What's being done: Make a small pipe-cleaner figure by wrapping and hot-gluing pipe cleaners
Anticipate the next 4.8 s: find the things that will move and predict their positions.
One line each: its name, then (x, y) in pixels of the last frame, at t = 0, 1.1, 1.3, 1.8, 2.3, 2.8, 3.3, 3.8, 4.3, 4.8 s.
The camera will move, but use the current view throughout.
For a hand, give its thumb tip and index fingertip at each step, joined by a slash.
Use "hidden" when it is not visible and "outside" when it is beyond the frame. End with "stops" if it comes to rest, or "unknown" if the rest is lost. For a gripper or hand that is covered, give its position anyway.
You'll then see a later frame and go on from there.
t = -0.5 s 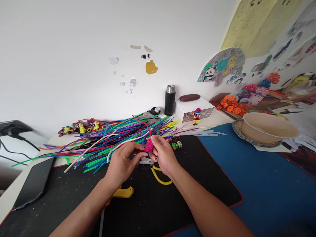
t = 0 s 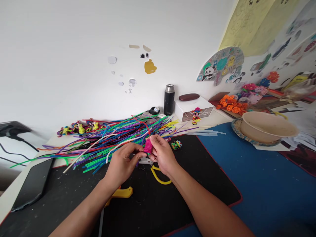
pink and purple pipe-cleaner figure: (148, 147) (148, 147) (148, 146) (149, 146) (149, 146) (148, 145) (145, 145) (142, 144) stops
left hand: (145, 151)/(142, 153) (144, 152)/(145, 154) (144, 152)/(145, 154) (145, 153)/(145, 154) (145, 152)/(144, 154) (148, 151)/(145, 147) (147, 148)/(145, 155) (141, 148)/(139, 143) (138, 144)/(138, 143) (140, 144)/(139, 146)
right hand: (151, 135)/(150, 143) (151, 134)/(151, 143) (151, 134)/(151, 143) (151, 134)/(151, 143) (151, 135)/(152, 144) (152, 133)/(152, 143) (148, 136)/(148, 141) (146, 137)/(146, 141) (144, 139)/(145, 141) (143, 141)/(145, 142)

